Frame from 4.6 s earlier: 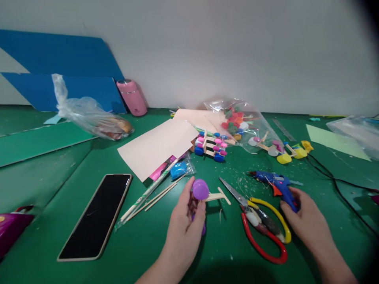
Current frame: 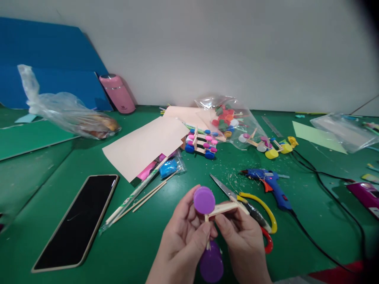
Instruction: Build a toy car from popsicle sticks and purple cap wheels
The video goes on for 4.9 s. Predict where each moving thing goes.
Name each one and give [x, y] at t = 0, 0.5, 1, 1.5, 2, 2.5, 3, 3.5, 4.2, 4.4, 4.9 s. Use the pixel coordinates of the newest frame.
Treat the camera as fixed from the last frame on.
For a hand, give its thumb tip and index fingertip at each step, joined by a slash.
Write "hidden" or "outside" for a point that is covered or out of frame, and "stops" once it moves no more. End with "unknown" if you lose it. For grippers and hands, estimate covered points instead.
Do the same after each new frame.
popsicle stick toy car with purple cap wheels: [208, 229] [208, 226] [206, 226] [206, 228] [205, 228] [202, 229] [201, 226] [202, 224] [193, 214] stops
left hand: [209, 220]/[200, 189] [211, 215]/[199, 187] [214, 212]/[196, 189] [213, 211]/[197, 190] [213, 213]/[197, 190] [211, 209]/[200, 192] [210, 204]/[206, 200] [209, 208]/[205, 199] [194, 203]/[195, 199] [190, 202]/[193, 201] [188, 206]/[200, 205]
right hand: [215, 213]/[213, 213] [213, 212]/[210, 214] [213, 214]/[210, 213] [215, 215]/[209, 216] [220, 213]/[210, 215] [217, 210]/[213, 224] [216, 205]/[211, 222] [215, 203]/[210, 217] [208, 208]/[200, 206] [209, 211]/[204, 210] [210, 204]/[205, 202]

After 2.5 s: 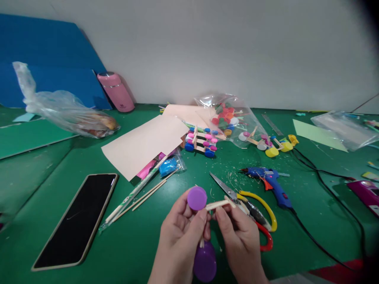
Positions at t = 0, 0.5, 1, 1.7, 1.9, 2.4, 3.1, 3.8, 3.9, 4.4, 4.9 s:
popsicle stick toy car with purple cap wheels: [202, 227] [201, 225] [201, 223] [191, 213] [187, 213] [188, 215] [193, 221] [193, 201] stops
left hand: [211, 207]/[199, 191] [209, 203]/[205, 198] [208, 207]/[204, 198] [194, 202]/[194, 198] [190, 200]/[193, 199] [187, 204]/[200, 203] [197, 203]/[203, 210] [173, 215]/[174, 203] [172, 211]/[172, 199] [190, 185]/[194, 172] [192, 182]/[200, 182]
right hand: [217, 209]/[213, 223] [215, 204]/[210, 220] [214, 202]/[210, 216] [208, 206]/[200, 205] [208, 209]/[204, 209] [210, 202]/[205, 200] [203, 197]/[199, 204] [195, 185]/[193, 189] [197, 187]/[192, 182] [250, 201]/[244, 208] [246, 197]/[241, 205]

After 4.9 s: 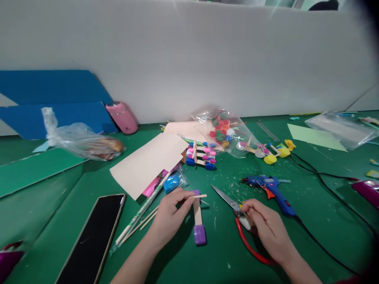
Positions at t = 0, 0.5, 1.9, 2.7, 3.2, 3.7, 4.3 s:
large cream paper sheet: [149, 163] [149, 163] [138, 168] [131, 206] [111, 211] [100, 236] [112, 220]
left hand: [195, 198]/[203, 197] [166, 202]/[171, 195] [149, 187]/[150, 187] [118, 204]/[99, 185] [79, 199]/[98, 195] unknown
right hand: [248, 208]/[244, 216] [225, 201]/[222, 196] [186, 240]/[181, 220] [136, 223]/[119, 215] [152, 207]/[134, 208] [144, 220]/[137, 237] [235, 230]/[228, 214]

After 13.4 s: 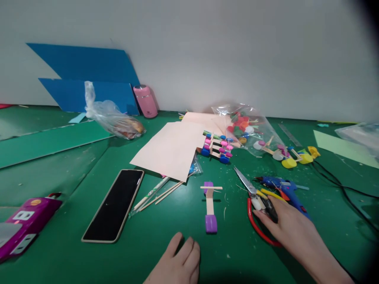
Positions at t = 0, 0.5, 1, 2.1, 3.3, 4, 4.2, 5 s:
blue hot glue gun: [285, 189] [285, 189] [285, 189] [285, 189] [286, 187] [280, 194] [269, 197] [252, 200]
small cream paper rectangle: [194, 259] [194, 259] [194, 259] [220, 232] [213, 215] hidden hidden [214, 212]
left hand: [202, 265]/[202, 258] [197, 255]/[201, 254] [190, 269]/[195, 238] [215, 236]/[218, 242] [212, 215]/[212, 224] [213, 224]/[220, 228] [212, 223]/[218, 227] [212, 224]/[219, 225]
right hand: [257, 210]/[264, 203] [224, 243]/[220, 227] [203, 276]/[198, 257] [218, 234]/[216, 233] [288, 201]/[291, 193] [275, 214]/[271, 222] [268, 218]/[274, 235] [255, 222]/[247, 213]

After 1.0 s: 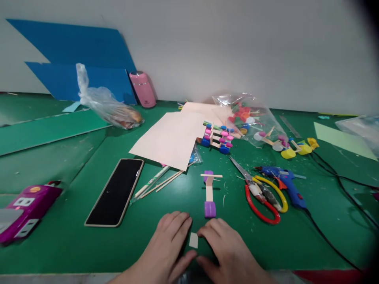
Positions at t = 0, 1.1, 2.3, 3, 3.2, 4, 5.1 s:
blue hot glue gun: [284, 178] [284, 178] [283, 175] [279, 180] [268, 183] [251, 186] [250, 183]
small cream paper rectangle: [194, 240] [220, 215] [212, 200] hidden hidden [213, 198] [212, 198]
left hand: [189, 249]/[194, 221] [214, 219]/[217, 224] [211, 200]/[211, 208] [212, 209]/[218, 212] stops
right hand: [202, 255]/[197, 239] [218, 217]/[215, 216] [284, 188]/[287, 182] [272, 198]/[268, 206] [265, 203]/[270, 218] [253, 206]/[245, 199] [252, 204]/[244, 193]

